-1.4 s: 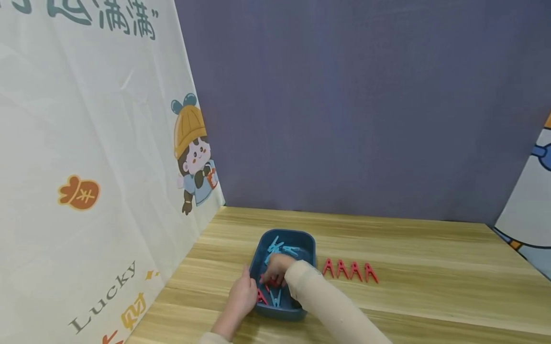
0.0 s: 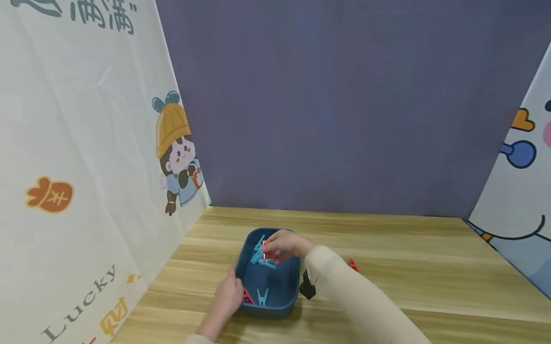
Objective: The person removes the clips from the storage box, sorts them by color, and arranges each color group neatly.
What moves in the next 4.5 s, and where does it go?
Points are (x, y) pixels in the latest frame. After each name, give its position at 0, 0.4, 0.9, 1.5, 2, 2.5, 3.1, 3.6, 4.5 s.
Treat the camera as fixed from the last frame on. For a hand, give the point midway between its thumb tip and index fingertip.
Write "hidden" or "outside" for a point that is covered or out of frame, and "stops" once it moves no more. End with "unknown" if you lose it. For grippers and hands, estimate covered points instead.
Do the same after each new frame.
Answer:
red plastic clip: (268, 251) (281, 248) (310, 243) (327, 244) (334, 243) (339, 243) (342, 245) (346, 245) (355, 247)
right hand: (264, 254) (278, 249) (306, 237) (325, 235) (332, 235) (336, 236) (340, 237) (345, 238) (353, 239)

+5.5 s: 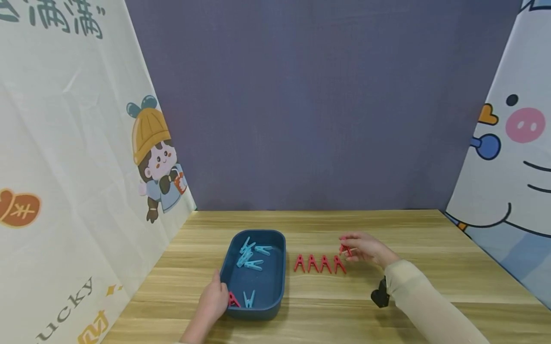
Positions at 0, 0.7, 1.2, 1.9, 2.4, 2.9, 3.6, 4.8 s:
red plastic clip: (345, 248) (351, 253) (355, 256) (355, 264) (354, 265) stops
right hand: (344, 242) (353, 245) (356, 249) (355, 256) (355, 262) (355, 263) (354, 261) (316, 237)

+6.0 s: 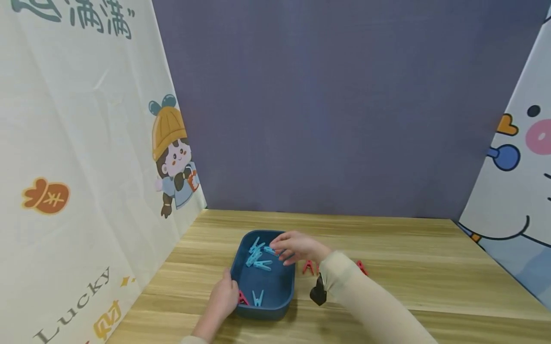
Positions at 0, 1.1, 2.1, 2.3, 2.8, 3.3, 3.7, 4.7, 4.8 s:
red plastic clip: (242, 298) (242, 298) (242, 298) (243, 299) (243, 300) (257, 288) (273, 267) (308, 257) (312, 256)
right hand: (273, 249) (248, 282) (243, 293) (244, 300) (245, 306) (251, 286) (269, 264) (305, 253) (309, 252)

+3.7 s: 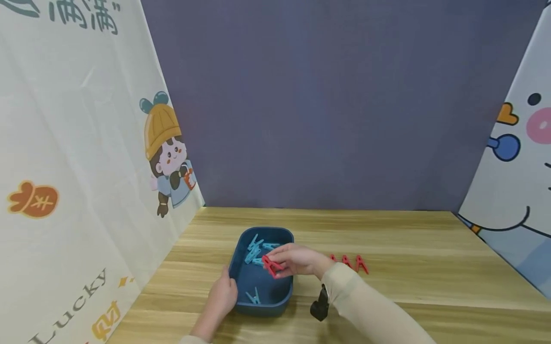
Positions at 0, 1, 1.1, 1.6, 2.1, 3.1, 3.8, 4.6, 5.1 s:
red plastic clip: (271, 266) (306, 254) (310, 254) (325, 251) (331, 254) (359, 255) (371, 256) (375, 259) (375, 262)
right hand: (267, 263) (303, 251) (307, 250) (325, 247) (330, 251) (360, 252) (372, 251) (376, 256) (377, 261)

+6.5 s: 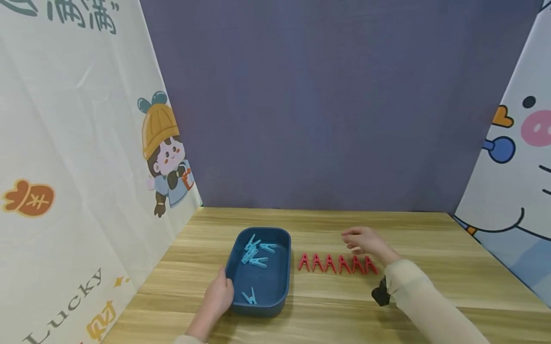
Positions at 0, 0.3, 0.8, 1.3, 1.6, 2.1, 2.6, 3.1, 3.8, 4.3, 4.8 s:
right hand: (346, 237) (340, 235) (334, 234) (330, 233) (327, 233) (321, 233) (314, 234) (305, 239) (289, 247) (279, 253) (268, 260)

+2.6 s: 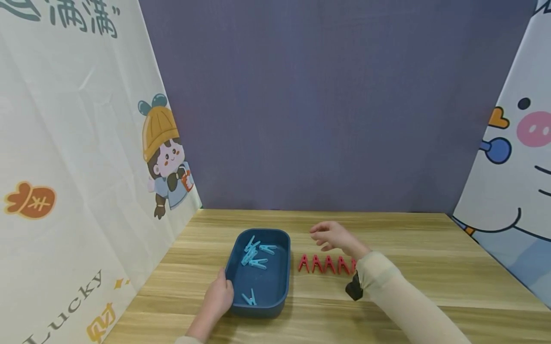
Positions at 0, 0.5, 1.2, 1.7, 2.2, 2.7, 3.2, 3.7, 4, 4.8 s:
right hand: (313, 235) (304, 239) (289, 248) (279, 254) (268, 261) (257, 272) (251, 292) (250, 305) stops

